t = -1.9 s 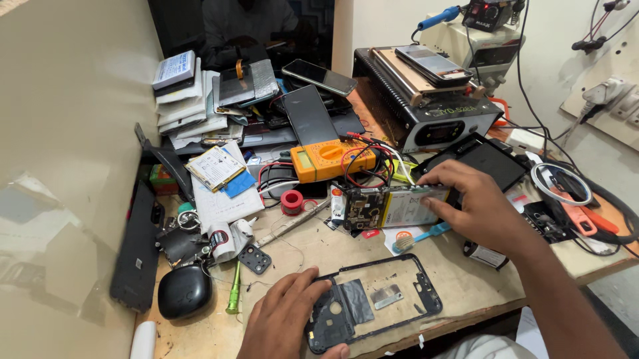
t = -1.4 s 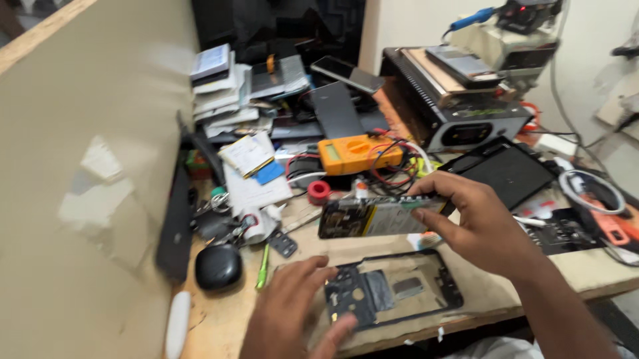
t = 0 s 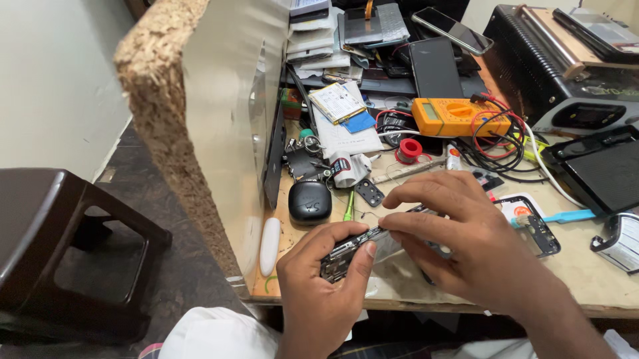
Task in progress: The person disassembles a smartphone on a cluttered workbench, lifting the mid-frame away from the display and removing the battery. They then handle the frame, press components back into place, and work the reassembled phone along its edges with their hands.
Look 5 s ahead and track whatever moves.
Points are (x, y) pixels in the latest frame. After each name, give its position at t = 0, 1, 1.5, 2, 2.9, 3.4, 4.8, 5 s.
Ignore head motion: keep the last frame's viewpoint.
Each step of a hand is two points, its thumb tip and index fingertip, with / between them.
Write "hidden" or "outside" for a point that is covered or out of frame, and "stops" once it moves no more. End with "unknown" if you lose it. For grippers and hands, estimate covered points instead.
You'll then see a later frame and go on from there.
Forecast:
left hand: (370, 246)/(362, 229) (369, 246)/(361, 229) (369, 246)/(361, 228) (368, 248)/(359, 230) (369, 247)/(359, 231) (369, 246)/(359, 230) (358, 249)/(347, 232) (348, 251)/(338, 231)
right hand: (402, 243)/(386, 220) (394, 245)/(381, 221) (392, 246)/(383, 222) (392, 246)/(383, 220) (395, 247)/(386, 223) (394, 247)/(388, 222) (500, 228)/(496, 211) (534, 271)/(521, 243)

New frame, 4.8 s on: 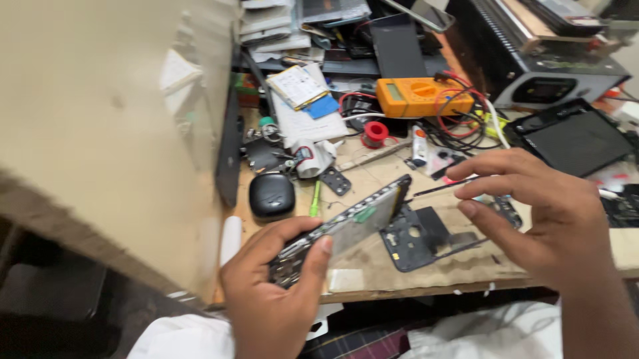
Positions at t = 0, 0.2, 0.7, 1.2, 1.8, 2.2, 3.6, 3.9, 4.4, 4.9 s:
opened smartphone body with battery: (342, 228) (335, 229) (310, 228) (345, 220) (420, 252) (421, 249) (422, 257) (424, 266) (436, 289) (433, 300)
dark blue phone mid-frame: (449, 227) (449, 227) (447, 224) (487, 242) (488, 292) (453, 272) (428, 253) (429, 262) (437, 291) (441, 305)
left hand: (325, 241)/(312, 224) (315, 244)/(303, 224) (290, 244)/(277, 226) (324, 236)/(311, 216) (394, 257)/(391, 237) (384, 250)/(395, 234) (393, 257)/(390, 247) (391, 273)/(392, 263) (411, 304)/(401, 290) (416, 319)/(403, 315)
right hand: (465, 208)/(460, 190) (498, 246)/(486, 219) (493, 241)/(494, 226) (534, 242)/(537, 221) (538, 278)/(542, 246) (511, 254)/(512, 229) (481, 257)/(472, 228) (483, 267)/(471, 251) (467, 308)/(460, 296) (490, 337)/(463, 323)

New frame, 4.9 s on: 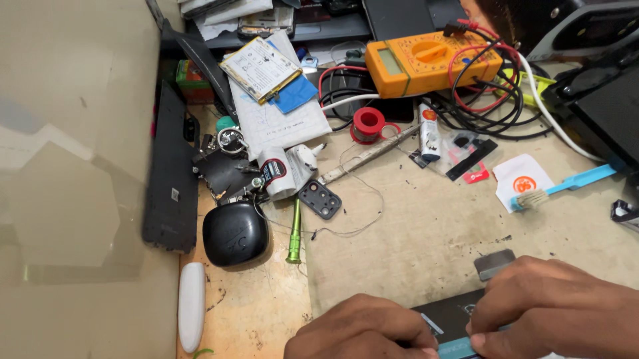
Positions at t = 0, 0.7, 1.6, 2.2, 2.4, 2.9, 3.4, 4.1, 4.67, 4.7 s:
opened smartphone body with battery: (454, 329) (441, 319) (448, 324) (449, 327) (445, 318) (445, 311) (456, 307) (446, 306) (453, 286) (455, 286)
dark blue phone mid-frame: (467, 357) (434, 340) (448, 352) (449, 358) (445, 338) (452, 325) (464, 324) (447, 323) (454, 297) (455, 298)
left hand: outside (436, 345)/(417, 330) (431, 355)/(415, 350) outside/(414, 354) (442, 356)/(419, 332) (360, 349)/(375, 332) (371, 347)/(394, 326) (421, 343)/(405, 316) (398, 340)/(386, 298) (396, 341)/(384, 298)
right hand: outside/(494, 352) outside/(447, 334) outside/(460, 330) (484, 355)/(487, 342) (482, 345)/(473, 324) (539, 332)/(507, 293) (542, 328)/(518, 284) (548, 311)/(532, 286) (534, 279)/(527, 257) (535, 280)/(528, 257)

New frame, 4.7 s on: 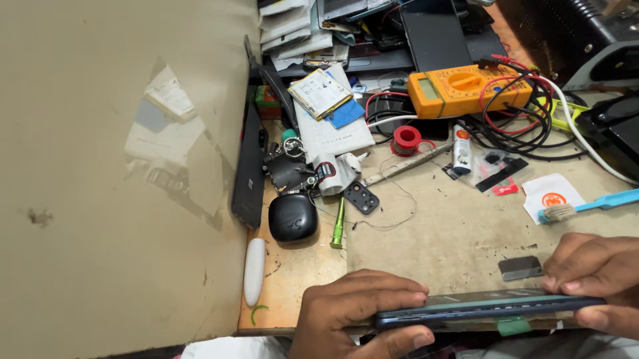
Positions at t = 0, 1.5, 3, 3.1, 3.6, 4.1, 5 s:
opened smartphone body with battery: (489, 302) (471, 279) (471, 304) (469, 305) (469, 299) (466, 306) (457, 242)
dark blue phone mid-frame: (489, 313) (471, 276) (471, 317) (469, 316) (469, 309) (466, 318) (455, 238)
left hand: (425, 337)/(417, 298) (417, 294)/(419, 272) (446, 326)/(433, 307) (447, 325)/(434, 309) (433, 319)/(430, 300) (440, 323)/(433, 310) (404, 242)/(406, 233)
right hand: (582, 312)/(573, 286) (548, 285)/(537, 260) (487, 333)/(495, 316) (483, 332)/(492, 315) (487, 324)/(492, 301) (489, 331)/(487, 309) (547, 253)/(538, 234)

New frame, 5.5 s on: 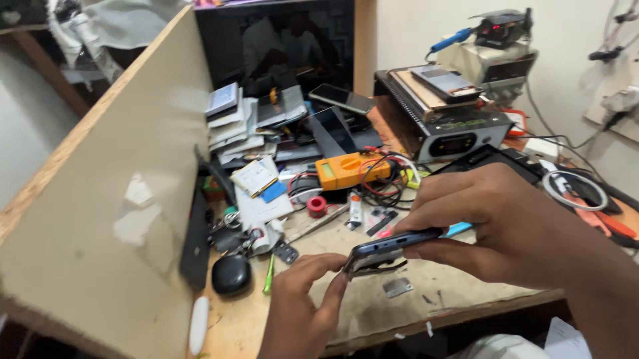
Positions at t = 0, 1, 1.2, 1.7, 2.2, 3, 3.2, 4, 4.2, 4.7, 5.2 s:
opened smartphone body with battery: (384, 258) (358, 268) (357, 281) (354, 293) (294, 316) (316, 290) (324, 286) (366, 259) (377, 270) (376, 278) (394, 280)
dark blue phone mid-frame: (389, 248) (356, 266) (358, 280) (355, 296) (293, 316) (318, 284) (325, 281) (370, 253) (379, 268) (376, 277) (394, 285)
left hand: (342, 279)/(343, 264) (334, 290)/(329, 272) (346, 303)/(339, 281) (342, 320)/(336, 299) (293, 330)/(287, 309) (264, 322)/(255, 298) (275, 317)/(267, 293) (382, 258)/(374, 239) (378, 277)/(371, 258) (376, 291)/(371, 268) (389, 294)/(384, 274)
right hand: (414, 257)/(398, 234) (350, 286)/(344, 266) (349, 302)/(346, 277) (356, 298)/(340, 280) (287, 339)/(286, 294) (387, 265)/(376, 249) (395, 263)/(384, 247) (416, 256)/(402, 205) (423, 274)/(411, 242) (415, 285)/(411, 262) (431, 288)/(420, 267)

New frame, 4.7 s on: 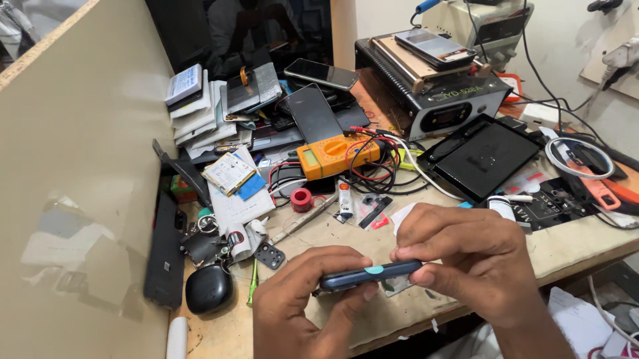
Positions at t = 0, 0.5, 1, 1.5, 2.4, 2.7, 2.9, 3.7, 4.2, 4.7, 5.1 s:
opened smartphone body with battery: (370, 276) (391, 278) (372, 263) (290, 274) (364, 297) (359, 304) (366, 312) (385, 325) (384, 325) (386, 328) (373, 310)
dark blue phone mid-frame: (370, 275) (391, 284) (373, 264) (288, 270) (363, 291) (359, 303) (366, 319) (387, 342) (386, 344) (388, 345) (372, 319)
left hand: (372, 290)/(365, 265) (387, 296)/(379, 272) (360, 277)/(360, 257) (222, 275)/(228, 257) (338, 311)/(332, 292) (345, 316)/(339, 300) (357, 332)/(346, 312) (382, 343)/(360, 335) (387, 355)/(362, 335) (389, 342)/(364, 332) (371, 329)/(357, 311)
right hand: (415, 281)/(408, 256) (433, 283)/(419, 260) (407, 265)/(400, 240) (338, 289)/(329, 269) (411, 295)/(388, 258) (381, 314)/(380, 278) (383, 325)/(380, 297) (419, 340)/(401, 324) (416, 348)/(395, 324) (420, 347)/(406, 330) (391, 319)/(387, 305)

